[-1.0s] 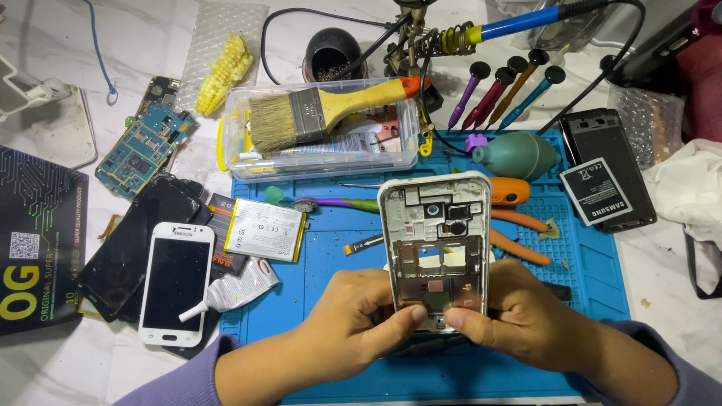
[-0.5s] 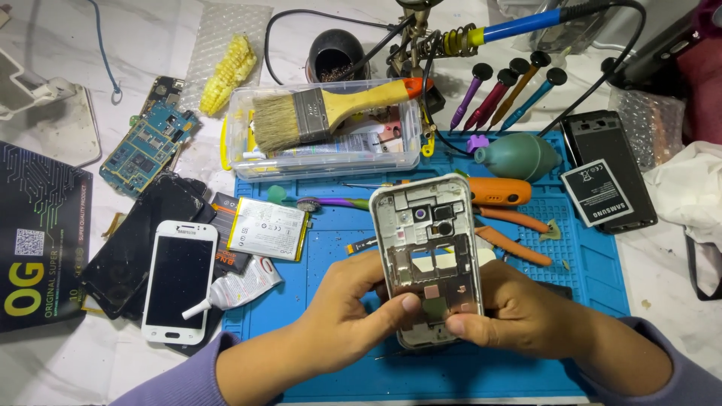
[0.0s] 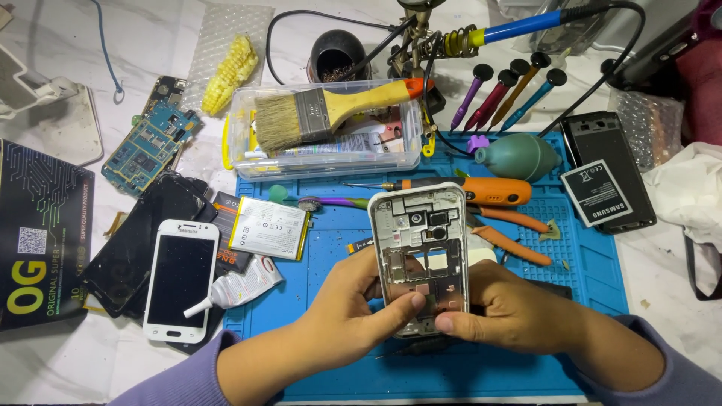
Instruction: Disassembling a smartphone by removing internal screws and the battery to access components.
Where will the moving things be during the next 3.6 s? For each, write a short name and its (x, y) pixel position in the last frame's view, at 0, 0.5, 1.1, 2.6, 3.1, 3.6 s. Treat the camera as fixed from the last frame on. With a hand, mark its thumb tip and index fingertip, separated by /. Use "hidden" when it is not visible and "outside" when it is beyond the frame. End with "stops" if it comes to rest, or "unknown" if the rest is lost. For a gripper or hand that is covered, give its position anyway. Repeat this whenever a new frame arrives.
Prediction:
white smartphone frame: (421, 262) (423, 269) (410, 253) (448, 218) hidden hidden
left hand: (418, 296)/(424, 272) (418, 300)/(418, 288) (408, 278)/(414, 242) outside outside outside
right hand: (435, 322)/(404, 321) (432, 320)/(401, 312) (429, 294)/(409, 293) (458, 237)/(455, 223) unknown

